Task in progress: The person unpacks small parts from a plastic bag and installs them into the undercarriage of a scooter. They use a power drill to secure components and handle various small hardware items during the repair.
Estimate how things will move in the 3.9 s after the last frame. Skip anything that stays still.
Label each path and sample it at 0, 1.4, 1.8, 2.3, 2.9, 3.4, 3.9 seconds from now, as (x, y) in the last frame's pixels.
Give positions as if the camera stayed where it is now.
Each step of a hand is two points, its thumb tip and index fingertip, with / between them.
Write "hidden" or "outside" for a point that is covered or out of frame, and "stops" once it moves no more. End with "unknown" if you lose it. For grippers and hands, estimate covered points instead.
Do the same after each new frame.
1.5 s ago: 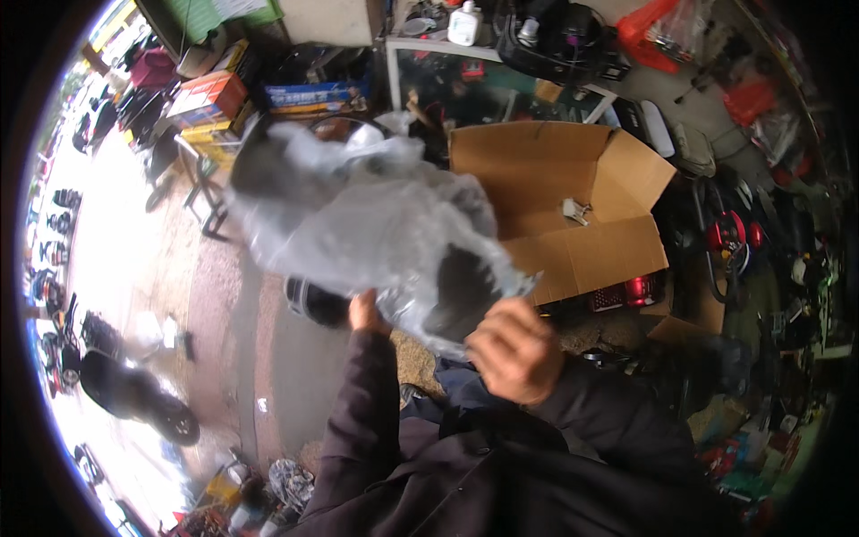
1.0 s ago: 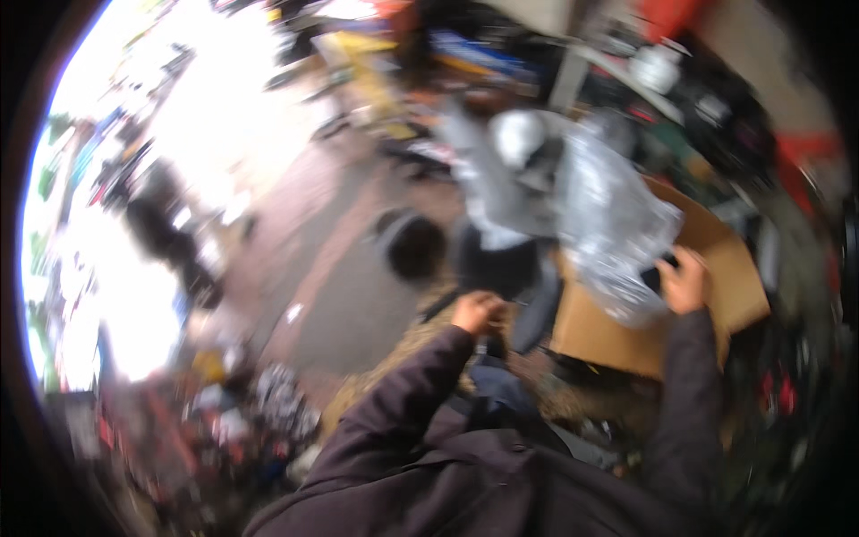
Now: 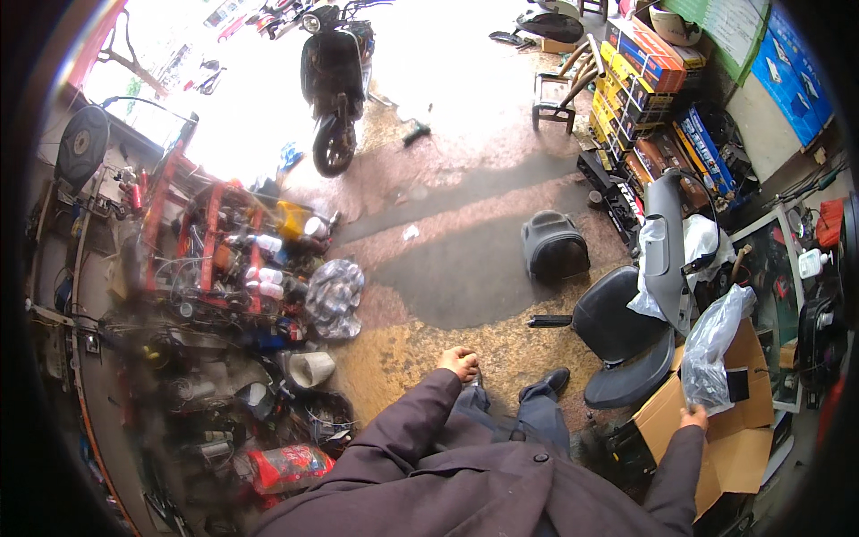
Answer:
left hand: (475, 356)/(475, 351) (448, 303)/(445, 302) (386, 269)/(386, 268) (364, 249)/(363, 251) (404, 167)/(403, 171) (416, 96)/(414, 98) (403, 91)/(402, 98)
right hand: (683, 412)/(692, 405) (608, 348)/(611, 346) (557, 299)/(564, 299) (518, 208)/(524, 210) (548, 149)/(553, 155) (536, 86)/(542, 91) (468, 26)/(472, 29)

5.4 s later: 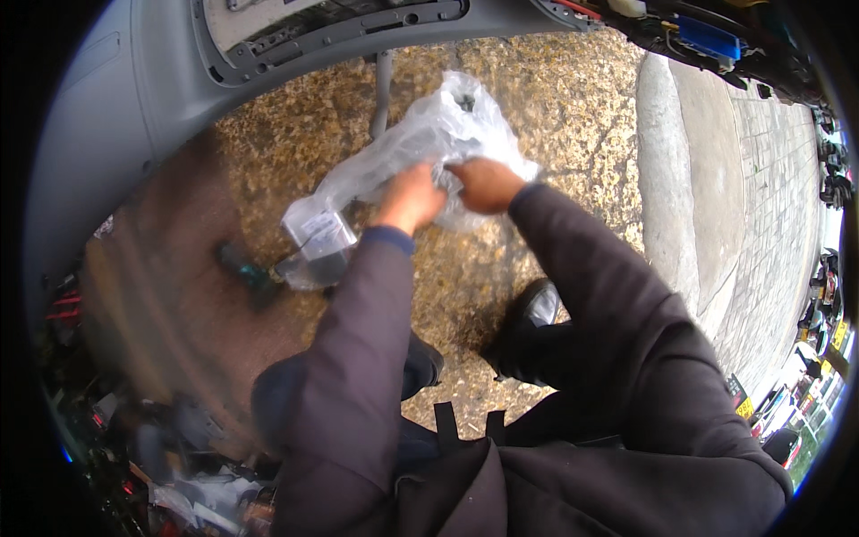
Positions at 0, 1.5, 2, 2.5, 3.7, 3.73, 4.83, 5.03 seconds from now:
clear plastic bag of hardware: (440, 145) (438, 138) (432, 127) (437, 130) (429, 142) stops
left hand: (443, 190)/(433, 161) (433, 129)/(421, 122) (416, 72)/(402, 78) (441, 103)/(426, 118) (400, 116)/(382, 92) (395, 120)/(376, 93) (328, 243)/(304, 181) (319, 252)/(299, 187)
right hand: (467, 193)/(449, 173) (504, 130)/(498, 118) (501, 120)/(500, 120) (523, 140)/(526, 135) (497, 105)/(489, 96) (498, 104)/(490, 96) (506, 144)/(505, 139) (516, 150)/(511, 146)

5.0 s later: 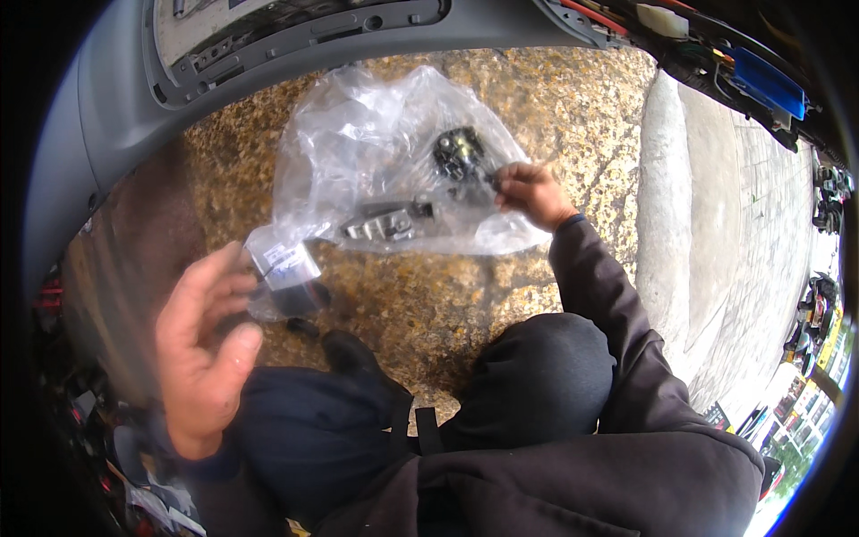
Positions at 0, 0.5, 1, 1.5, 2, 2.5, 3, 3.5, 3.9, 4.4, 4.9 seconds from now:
right hand: (502, 183)/(497, 177) (497, 196)/(490, 188) (495, 179)/(489, 169) (487, 209)/(486, 203) (475, 174)/(472, 165) (470, 182)/(473, 176) (466, 157)/(457, 149) (458, 172)/(456, 163) (450, 174)/(443, 158) (455, 175)/(442, 165) (453, 178)/(445, 170)

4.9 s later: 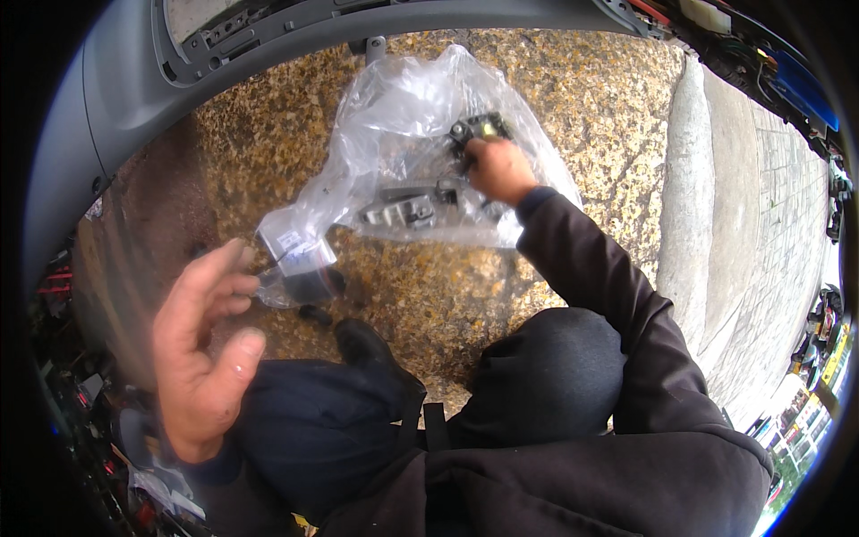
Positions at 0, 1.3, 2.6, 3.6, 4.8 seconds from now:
left hand: (253, 340)/(230, 242) (258, 332)/(236, 238) (434, 197)/(427, 136) (412, 91)/(407, 97) (415, 116)/(392, 93)
right hand: (477, 165)/(469, 156) (523, 163)/(527, 159) (525, 136)/(512, 131) (528, 214)/(517, 211) (492, 194)/(486, 181)

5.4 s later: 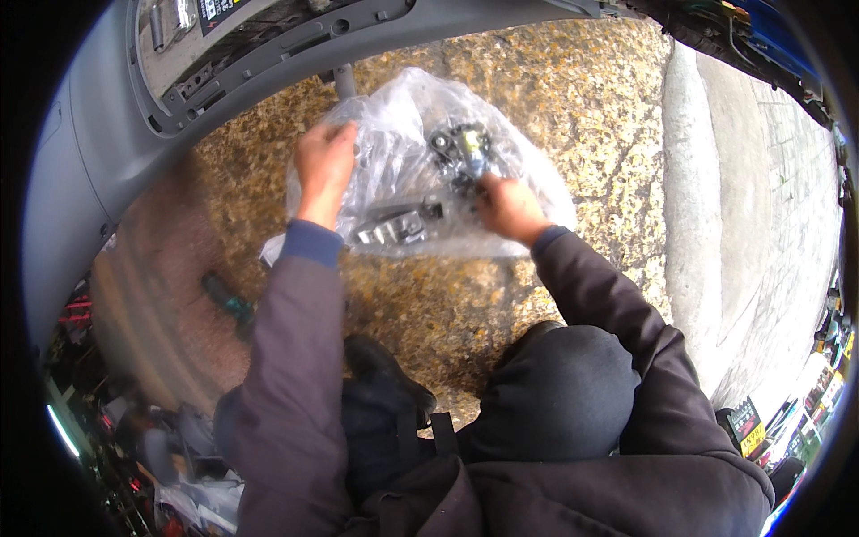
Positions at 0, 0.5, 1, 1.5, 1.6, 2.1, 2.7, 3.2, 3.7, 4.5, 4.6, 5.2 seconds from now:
handful of small metal fasteners: hidden (503, 212) (463, 266) (453, 267) (448, 267) (447, 255) (444, 258) (439, 260) (440, 244) (446, 250) (446, 251) (460, 257)
left hand: (351, 127)/(351, 134) (428, 181)/(433, 189) (451, 238)/(468, 236) (447, 244)/(457, 249) (442, 244)/(452, 249) (437, 232)/(451, 233) (438, 233)/(442, 241) (424, 238)/(441, 236) (423, 232)/(446, 223) (433, 228)/(456, 226) (433, 229)/(456, 228) (442, 235)/(456, 231)
right hand: (480, 194)/(481, 189) (500, 191)/(495, 198) (479, 287)/(461, 258) (477, 196)/(472, 184) (476, 194)/(472, 185) (492, 193)/(486, 194) (519, 173)/(519, 165) (492, 149)/(489, 141) (499, 168)/(490, 165) (523, 195)/(518, 192) (527, 185)/(522, 181) (471, 266)/(472, 255)

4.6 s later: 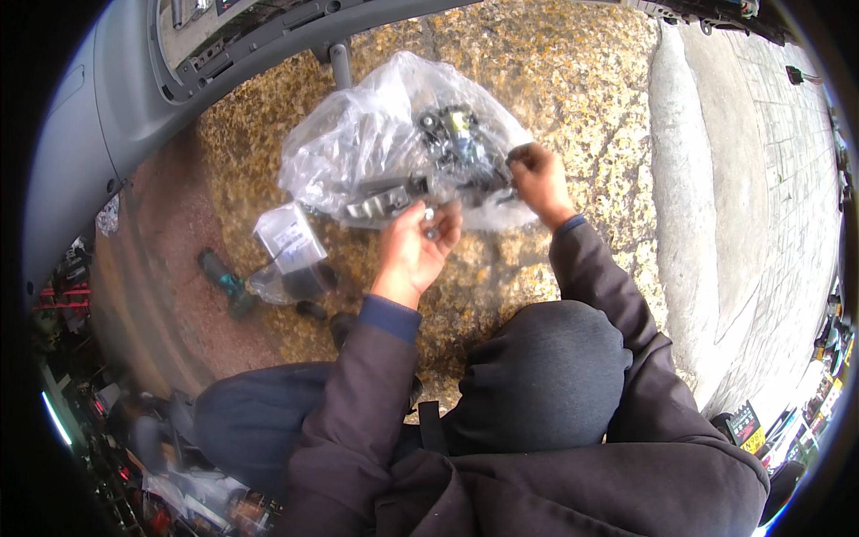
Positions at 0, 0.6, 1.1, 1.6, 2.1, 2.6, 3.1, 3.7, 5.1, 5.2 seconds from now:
handful of small metal fasteners: (431, 224) (444, 230) (460, 242) (436, 238) (432, 231) (437, 226) (435, 231) (428, 215) (447, 226) (446, 226)
small dark screw: hidden hidden hidden (488, 211) (481, 216) (473, 203) (481, 202) (487, 188) (459, 217) (459, 217)
left hand: (418, 201)/(441, 202) (427, 209)/(442, 206) (452, 227)/(462, 222) (429, 216)/(437, 221) (424, 216)/(436, 209) (430, 217)/(442, 202) (434, 211)/(441, 201) (423, 199)/(429, 187) (448, 217)/(446, 217) (448, 217)/(446, 217)
right hand: (513, 164)/(508, 161) (454, 236)/(455, 225) (463, 250)/(469, 241) (487, 212)/(487, 206) (480, 218)/(477, 211) (475, 209)/(473, 202) (484, 201)/(482, 204) (492, 184)/(492, 187) (460, 221)/(460, 217) (459, 220)/(460, 216)

